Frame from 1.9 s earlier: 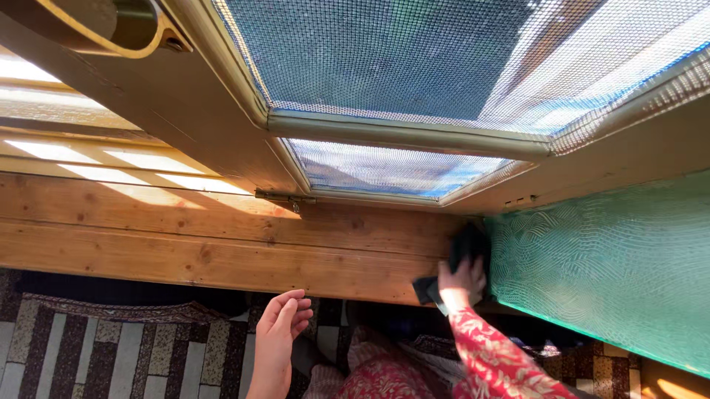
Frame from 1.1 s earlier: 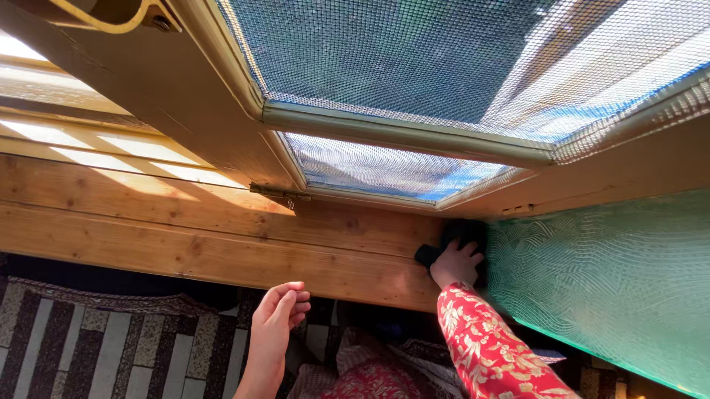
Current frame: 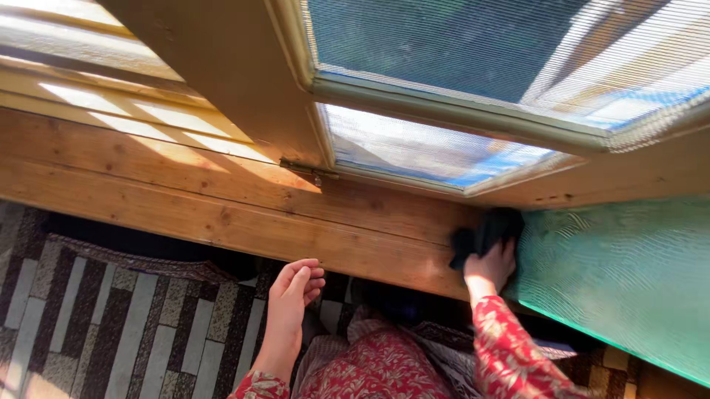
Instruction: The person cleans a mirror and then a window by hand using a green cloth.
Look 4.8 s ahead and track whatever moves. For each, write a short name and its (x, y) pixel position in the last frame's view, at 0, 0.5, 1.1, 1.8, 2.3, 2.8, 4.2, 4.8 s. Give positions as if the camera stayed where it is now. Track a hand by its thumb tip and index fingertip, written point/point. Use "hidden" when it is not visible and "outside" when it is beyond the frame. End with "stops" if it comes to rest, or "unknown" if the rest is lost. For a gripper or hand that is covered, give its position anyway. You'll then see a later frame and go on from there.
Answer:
dark green cloth: (489, 236) (333, 274) (361, 207) (463, 244) (257, 206) (206, 274) (121, 372) (298, 302)
left hand: (304, 267)/(316, 263) (285, 277)/(297, 273) (260, 293)/(272, 286) (245, 301)/(258, 291) (239, 303)/(249, 293) (197, 276)/(214, 265) outside/(29, 372) (196, 349)/(199, 330)
right hand: (466, 253)/(482, 235) (344, 265)/(335, 248) (342, 232)/(353, 204) (417, 238)/(414, 218) (258, 231)/(249, 213) (270, 290)/(255, 288) (201, 297)/(200, 306) (395, 330)/(397, 307)

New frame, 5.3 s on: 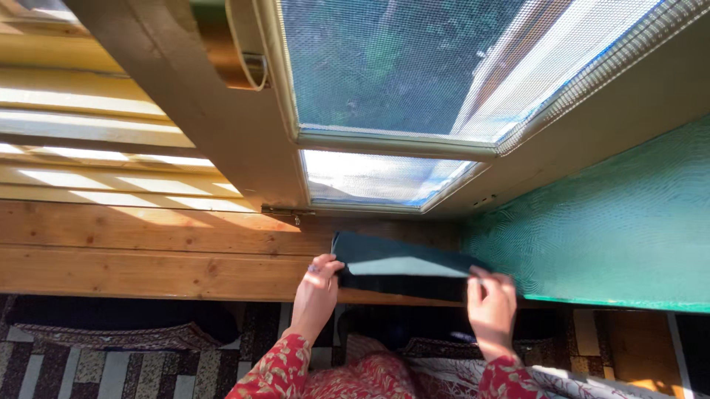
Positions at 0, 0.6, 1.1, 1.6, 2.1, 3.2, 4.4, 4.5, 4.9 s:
dark green cloth: (405, 268) (390, 252) (258, 245) (408, 254) (350, 263) (299, 249) (482, 158) (439, 151) (430, 155)
left hand: (334, 278)/(339, 270) (372, 254)/(372, 231) (257, 249)/(248, 234) (401, 269)/(403, 244) (330, 277)/(326, 254) (258, 281)/(260, 269) (252, 7)/outside (271, 16)/outside outside
right hand: (470, 285)/(471, 274) (400, 251)/(427, 237) (271, 251)/(279, 224) (426, 261)/(447, 244) (361, 260)/(386, 244) (310, 254)/(304, 233) (445, 185)/(487, 158) (408, 179)/(439, 153) (430, 189)/(435, 155)

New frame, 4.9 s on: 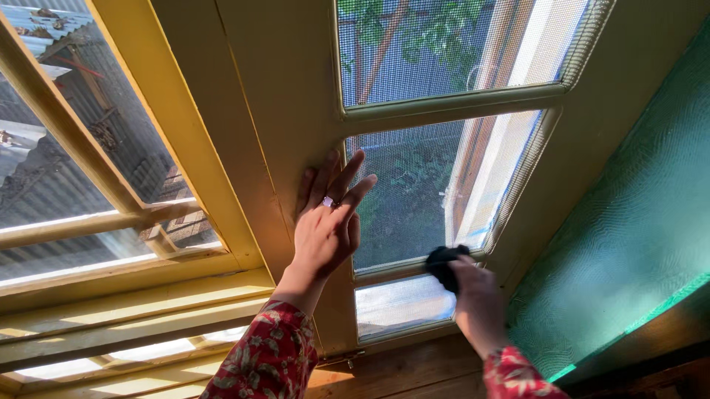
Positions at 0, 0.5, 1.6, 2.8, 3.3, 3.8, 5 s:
dark green cloth: (446, 266) (381, 311) (494, 97) outside outside hidden outside
left hand: (349, 207)/(374, 178) (352, 208)/(374, 188) (238, 120)/(197, 68) outside outside outside outside
right hand: (456, 290)/(449, 265) (403, 306)/(382, 285) (494, 130)/(507, 86) outside outside unknown

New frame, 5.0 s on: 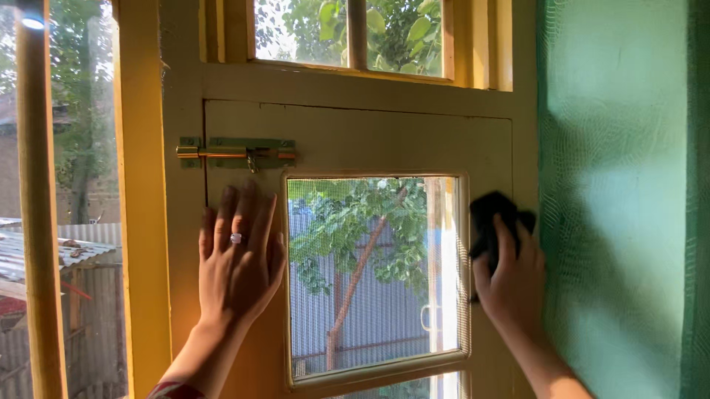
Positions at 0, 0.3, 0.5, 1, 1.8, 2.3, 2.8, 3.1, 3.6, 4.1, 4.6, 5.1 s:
dark green cloth: (497, 225) (456, 321) (440, 311) (423, 193) (351, 356) (354, 275) (429, 223) (323, 233) (428, 233) (316, 312) (440, 357) (441, 353)
left hand: (274, 239)/(267, 198) (264, 270)/(261, 232) (264, 271)/(262, 234) (264, 270)/(262, 233) (244, 276)/(246, 244) (249, 278)/(251, 248) (257, 275)/(258, 247) (252, 281)/(254, 252) (252, 275)/(255, 247) (249, 278)/(250, 251) outside outside
right hand: (483, 257)/(501, 221) (451, 355)/(452, 307) (430, 329)/(450, 289) (404, 211)/(436, 174) (361, 390)/(345, 354) (349, 310)/(346, 272) (435, 249)/(428, 220) (328, 264)/(314, 229) (433, 260)/(418, 240) (311, 351)/(303, 305) (433, 386)/(422, 352) (435, 365)/(425, 345)

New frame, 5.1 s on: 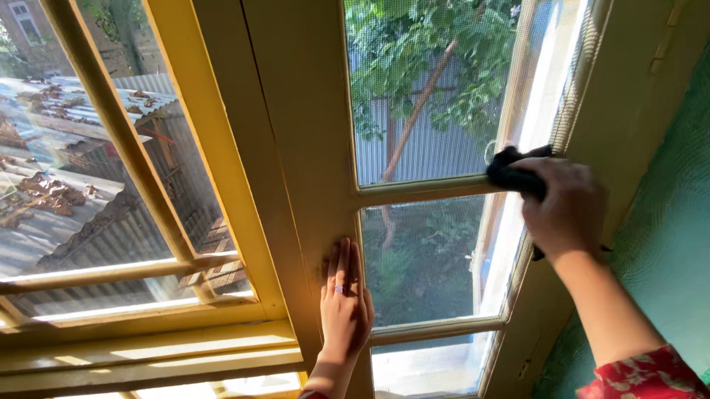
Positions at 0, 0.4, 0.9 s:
dark green cloth: (521, 174) (447, 299) (383, 359)
right hand: (511, 186)/(504, 165) (467, 322)/(446, 297) (401, 369)/(381, 348)

